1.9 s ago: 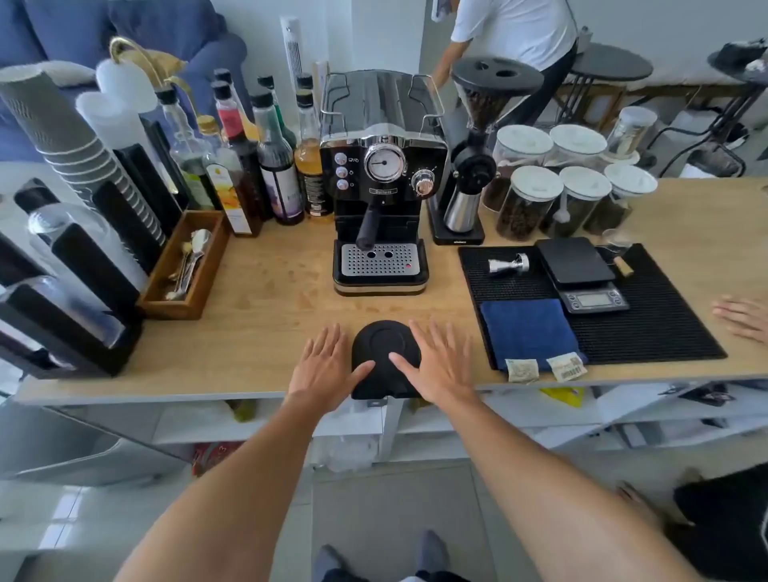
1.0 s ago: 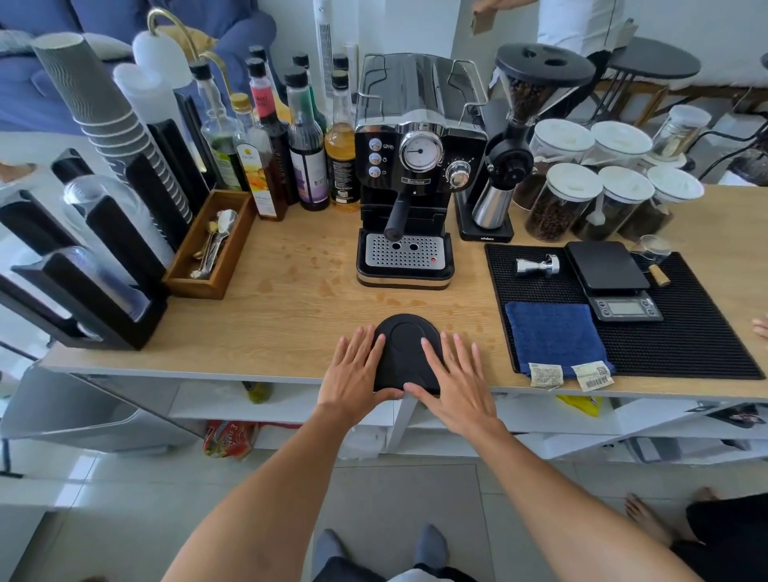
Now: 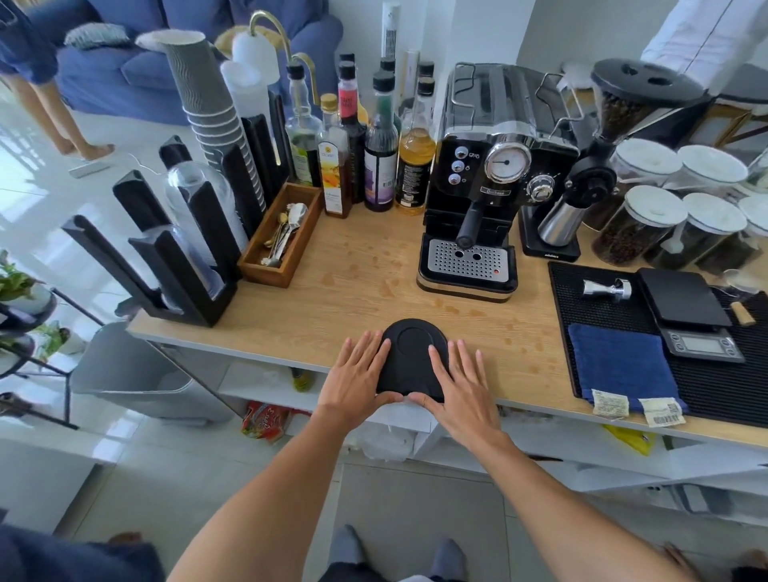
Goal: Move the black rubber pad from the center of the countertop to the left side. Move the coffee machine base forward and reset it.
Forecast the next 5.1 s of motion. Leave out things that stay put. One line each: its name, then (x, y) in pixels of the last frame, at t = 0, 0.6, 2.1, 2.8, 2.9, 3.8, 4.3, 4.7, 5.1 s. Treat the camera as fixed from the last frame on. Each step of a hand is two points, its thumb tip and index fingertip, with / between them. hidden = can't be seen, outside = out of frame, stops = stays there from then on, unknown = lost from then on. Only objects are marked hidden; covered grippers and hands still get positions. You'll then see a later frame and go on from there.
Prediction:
black rubber tamping pad: (412, 359) (331, 354) (291, 333) (279, 331) stops
coffee machine drip tray base: (468, 266) (468, 266) (468, 266) (468, 266) (468, 266) (469, 264) (468, 264) (468, 259) (469, 247)
left hand: (403, 392)/(386, 334) (320, 389)/(303, 332) (274, 363)/(261, 307) (384, 332)/(372, 278) (401, 328)/(390, 275) (443, 285)/(441, 251) (444, 287)/(442, 252) (444, 281)/(440, 247) (447, 269)/(441, 236)
right hand: (410, 390)/(435, 348) (326, 388)/(355, 344) (278, 362)/(306, 317) (401, 325)/(427, 292) (419, 322)/(446, 288) (481, 289)/(499, 258) (481, 292)/(497, 261) (481, 288)/(498, 257) (482, 273)/(501, 242)

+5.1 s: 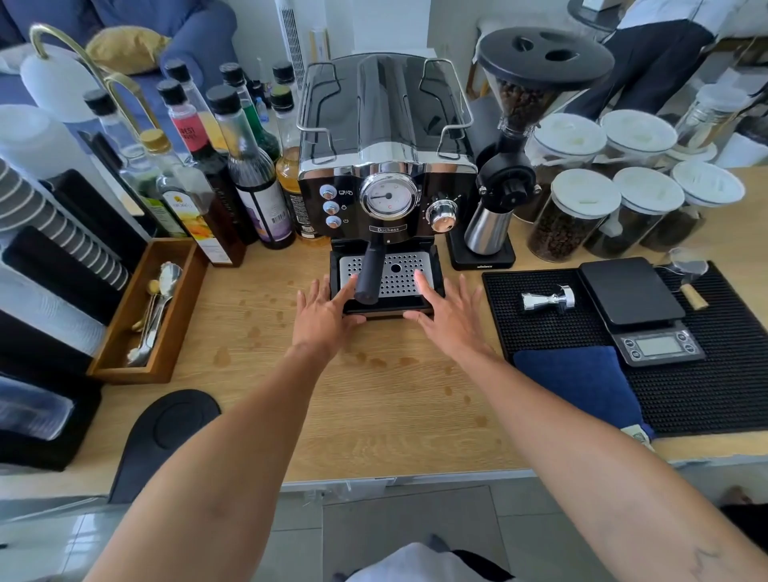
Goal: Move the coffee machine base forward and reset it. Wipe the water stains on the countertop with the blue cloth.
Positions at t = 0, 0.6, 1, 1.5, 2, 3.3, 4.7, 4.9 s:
blue cloth with white tags: (581, 386) (581, 386) (581, 386) (581, 386) (577, 391) (489, 388) (475, 407) (471, 350)
left hand: (363, 314)/(351, 274) (356, 301)/(349, 258) (347, 328)/(323, 293) (363, 429)/(345, 380) (364, 453)/(329, 402) stops
right hand: (407, 309)/(422, 267) (404, 299)/(416, 259) (412, 313)/(431, 277) (478, 376)/(500, 343) (529, 401)/(548, 377) (439, 396)/(445, 379) (427, 399)/(441, 362) (427, 344)/(441, 315)

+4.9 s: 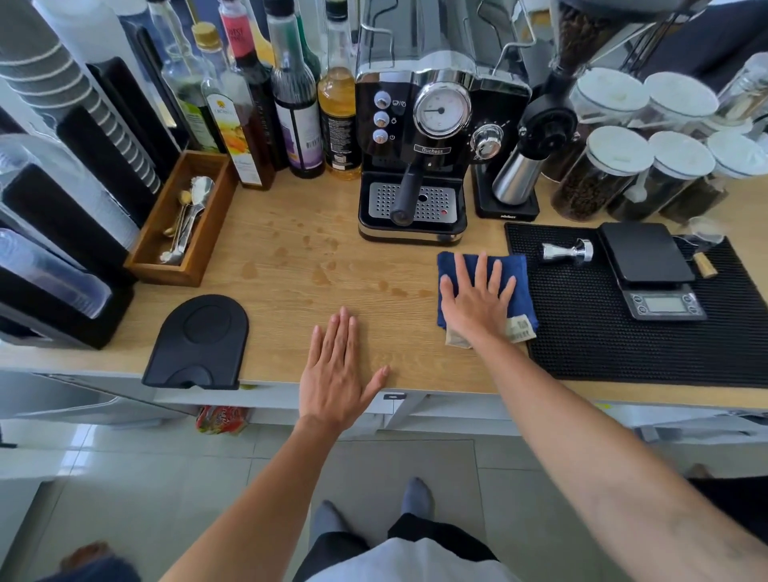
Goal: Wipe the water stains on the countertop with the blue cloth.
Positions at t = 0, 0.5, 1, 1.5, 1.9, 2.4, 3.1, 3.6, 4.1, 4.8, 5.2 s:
blue cloth with white tags: (486, 293) (481, 346) (473, 335) (465, 302) (440, 306) (425, 336) (402, 300) (379, 310) (356, 312) (306, 296) (291, 258)
left hand: (385, 364)/(349, 320) (385, 365)/(348, 321) (385, 365)/(348, 319) (381, 362)/(348, 319) (379, 360)/(346, 317) (338, 345)/(309, 307) (258, 329)/(223, 295) (247, 326)/(228, 298) (229, 328)/(204, 296) stops
right hand: (448, 279)/(462, 255) (440, 332)/(456, 302) (433, 322)/(450, 292) (426, 292)/(442, 265) (398, 293)/(414, 265) (381, 322)/(396, 290) (357, 289)/(372, 262) (329, 305)/(338, 274) (305, 316)/(305, 286) (259, 310)/(246, 283) (243, 262)/(238, 237)

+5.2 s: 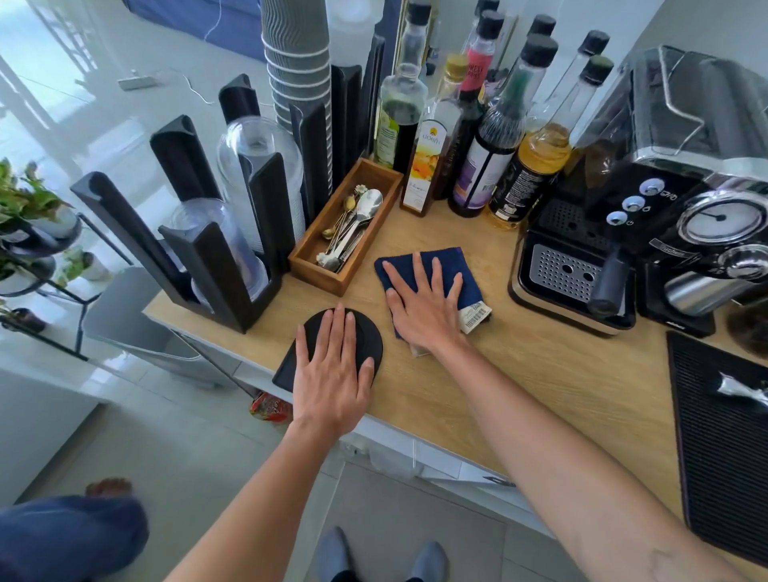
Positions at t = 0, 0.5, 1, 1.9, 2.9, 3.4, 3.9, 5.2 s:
blue cloth with white tags: (430, 294) (448, 272) (424, 290) (451, 308) (464, 253) (461, 267) (465, 252) (465, 256)
right hand: (392, 287)/(392, 259) (412, 261)/(423, 238) (389, 288)/(388, 260) (415, 298)/(435, 270) (437, 236)/(458, 218) (429, 251)/(452, 229) (434, 241)/(447, 221) (433, 248)/(447, 227)

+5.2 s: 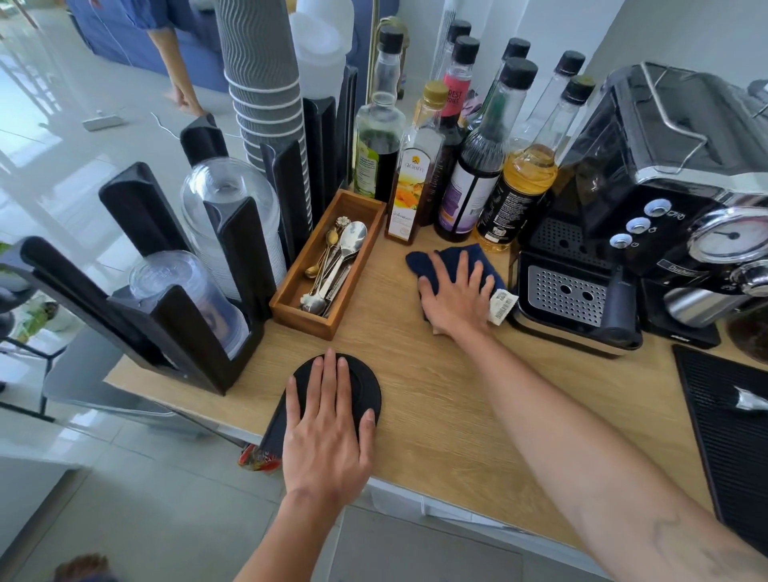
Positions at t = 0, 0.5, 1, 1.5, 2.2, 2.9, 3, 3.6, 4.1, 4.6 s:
blue cloth with white tags: (458, 283) (440, 355) (411, 350) (420, 280) (404, 311) (418, 284) (426, 284) (454, 312) (465, 432) (413, 308)
right hand: (425, 277)/(436, 254) (404, 348)/(414, 314) (382, 354)/(371, 322) (385, 275)/(389, 253) (373, 309)/(364, 283) (391, 280)/(387, 259) (401, 282)/(395, 261) (427, 311)/(427, 285) (435, 442)/(428, 402) (386, 307)/(387, 281)

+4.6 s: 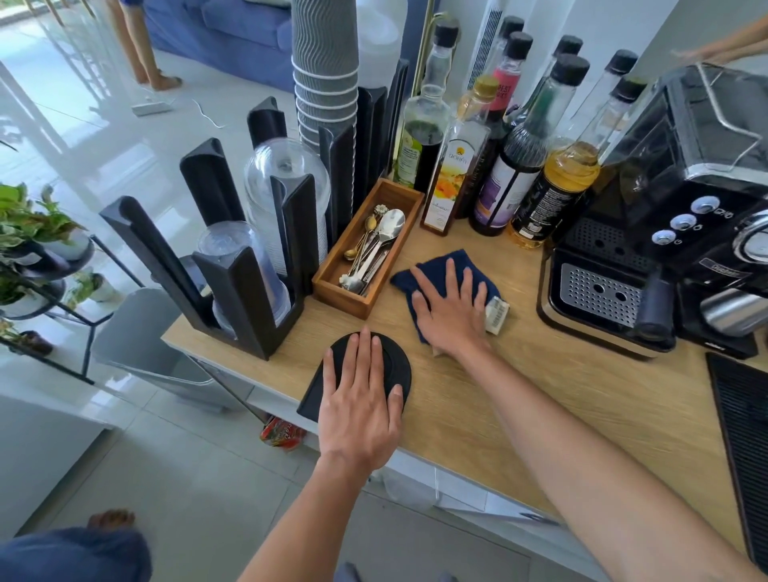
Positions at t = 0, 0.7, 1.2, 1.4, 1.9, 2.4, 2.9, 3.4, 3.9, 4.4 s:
blue cloth with white tags: (445, 295) (478, 406) (440, 288) (445, 280) (477, 345) (529, 427) (669, 479) (675, 482) (674, 430) (669, 454)
left hand: (395, 383)/(370, 339) (394, 382)/(374, 337) (393, 382)/(370, 338) (394, 382)/(370, 339) (393, 381)/(371, 337) (396, 382)/(372, 337) (418, 390)/(382, 338) (488, 432)/(457, 376) stops
right hand: (419, 292)/(421, 268) (449, 412)/(439, 375) (410, 284)/(409, 262) (418, 274)/(420, 252) (445, 339)/(448, 308) (497, 426)/(496, 387) (633, 463)/(628, 423) (636, 473)/(638, 433) (635, 412)/(642, 381) (630, 437)/(637, 401)

